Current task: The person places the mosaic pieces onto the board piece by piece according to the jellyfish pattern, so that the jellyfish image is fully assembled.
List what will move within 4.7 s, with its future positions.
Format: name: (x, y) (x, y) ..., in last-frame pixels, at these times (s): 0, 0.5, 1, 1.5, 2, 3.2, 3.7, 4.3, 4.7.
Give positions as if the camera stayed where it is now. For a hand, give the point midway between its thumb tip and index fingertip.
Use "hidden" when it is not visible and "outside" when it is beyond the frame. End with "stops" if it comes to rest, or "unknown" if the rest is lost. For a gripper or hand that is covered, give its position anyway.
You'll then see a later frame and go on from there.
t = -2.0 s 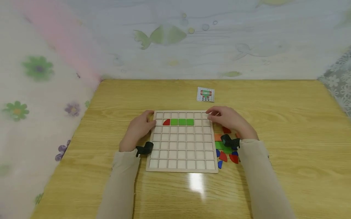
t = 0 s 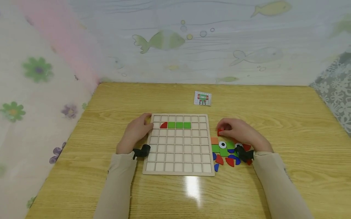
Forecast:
red quarter-circle tile: (220, 131) (219, 130) (215, 127) (211, 126) (203, 125) (195, 125) stops
right hand: (217, 132) (215, 128) (210, 125) (206, 122) (199, 122) (193, 125) (193, 125) (193, 125) (197, 122)

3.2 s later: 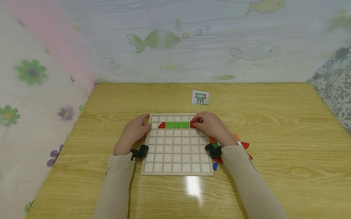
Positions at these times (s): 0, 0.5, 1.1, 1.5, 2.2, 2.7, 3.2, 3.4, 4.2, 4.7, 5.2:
orange square tile: (212, 140) (212, 140) (212, 140) (212, 140) (212, 140) (213, 139) (213, 138) (213, 137) (208, 131) (203, 129) (196, 129)
right hand: (191, 124) (191, 124) (191, 125) (195, 122) (207, 130) (210, 138) (210, 138) (210, 136) (205, 129) (201, 127) (193, 127)

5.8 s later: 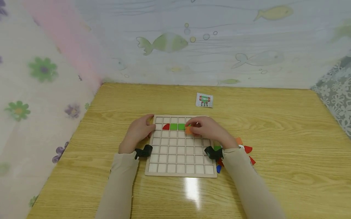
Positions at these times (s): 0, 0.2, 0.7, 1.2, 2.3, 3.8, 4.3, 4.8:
orange square tile: (189, 130) (185, 130) (176, 130) (170, 132) (166, 133) stops
right hand: (186, 128) (183, 128) (174, 127) (169, 130) (165, 132) (167, 131) (178, 133) (184, 132)

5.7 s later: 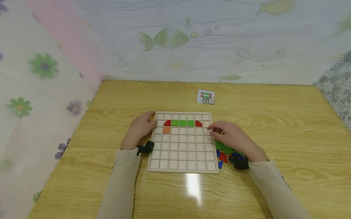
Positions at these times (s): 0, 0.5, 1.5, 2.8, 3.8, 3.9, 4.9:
round white eye tile: (226, 142) (226, 142) (227, 142) (207, 129) (185, 126) (184, 126) (177, 128)
right hand: (207, 132) (218, 136) (223, 143) (203, 128) (183, 125) (182, 125) (175, 127)

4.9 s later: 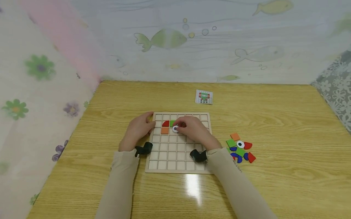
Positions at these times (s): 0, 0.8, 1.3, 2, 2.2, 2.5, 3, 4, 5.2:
right hand: (173, 128) (171, 129) (172, 126) (184, 128) (188, 130) (195, 134) (204, 138) (232, 139) (237, 143)

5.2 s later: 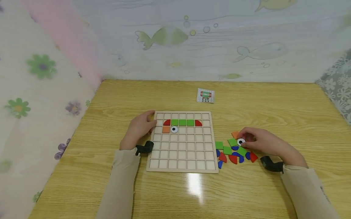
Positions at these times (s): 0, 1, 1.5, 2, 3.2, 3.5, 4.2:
round white eye tile: (241, 142) (223, 134) (218, 133) (208, 131) (194, 127) (193, 128) (191, 129)
right hand: (238, 142) (220, 132) (215, 132) (206, 130) (191, 126) (191, 127) (189, 128)

